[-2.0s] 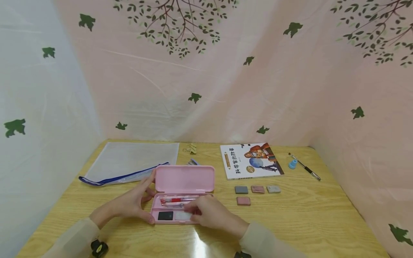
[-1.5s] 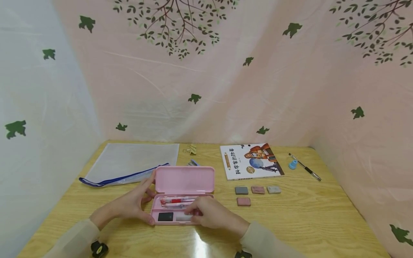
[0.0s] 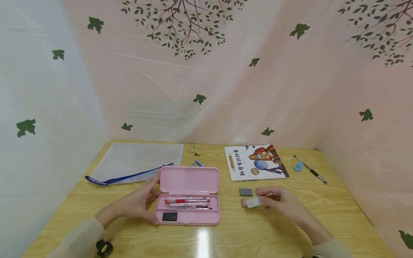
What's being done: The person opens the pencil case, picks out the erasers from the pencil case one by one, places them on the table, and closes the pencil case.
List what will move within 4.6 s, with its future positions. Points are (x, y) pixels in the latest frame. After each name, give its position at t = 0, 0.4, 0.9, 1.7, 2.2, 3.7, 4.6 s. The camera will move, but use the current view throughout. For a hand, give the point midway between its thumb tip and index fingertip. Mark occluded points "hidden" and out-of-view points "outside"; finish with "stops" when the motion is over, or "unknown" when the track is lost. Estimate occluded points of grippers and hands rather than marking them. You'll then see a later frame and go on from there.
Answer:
white eraser: (254, 203) (268, 202) stops
right hand: (257, 196) (273, 196) (272, 197) (274, 194) (253, 186) (179, 216) (173, 218)

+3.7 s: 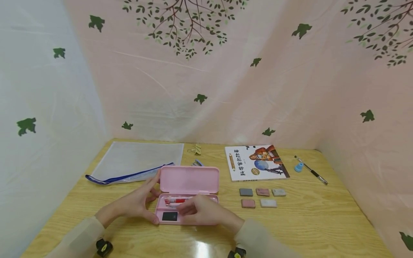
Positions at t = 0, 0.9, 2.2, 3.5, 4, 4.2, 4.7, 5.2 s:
black eraser: (170, 216) (167, 217) (165, 217) (242, 192) (280, 197) (286, 200) (287, 202) (286, 204)
right hand: (179, 216) (173, 218) (169, 215) (247, 187) (283, 189) (289, 192) stops

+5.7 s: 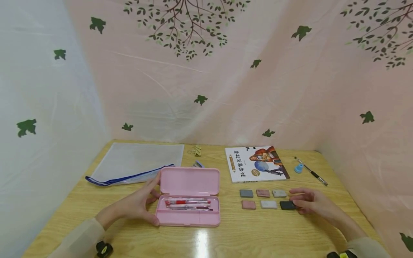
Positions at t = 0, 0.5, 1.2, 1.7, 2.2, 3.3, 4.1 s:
pink pencil case: (189, 198) (189, 198) (189, 198) (189, 198) (189, 198) (187, 208) (187, 209)
left hand: (162, 194) (162, 194) (162, 194) (162, 194) (162, 194) (155, 201) (160, 206)
right hand: (292, 197) (293, 195) (246, 182) (222, 188) (220, 190) (221, 200) (216, 204)

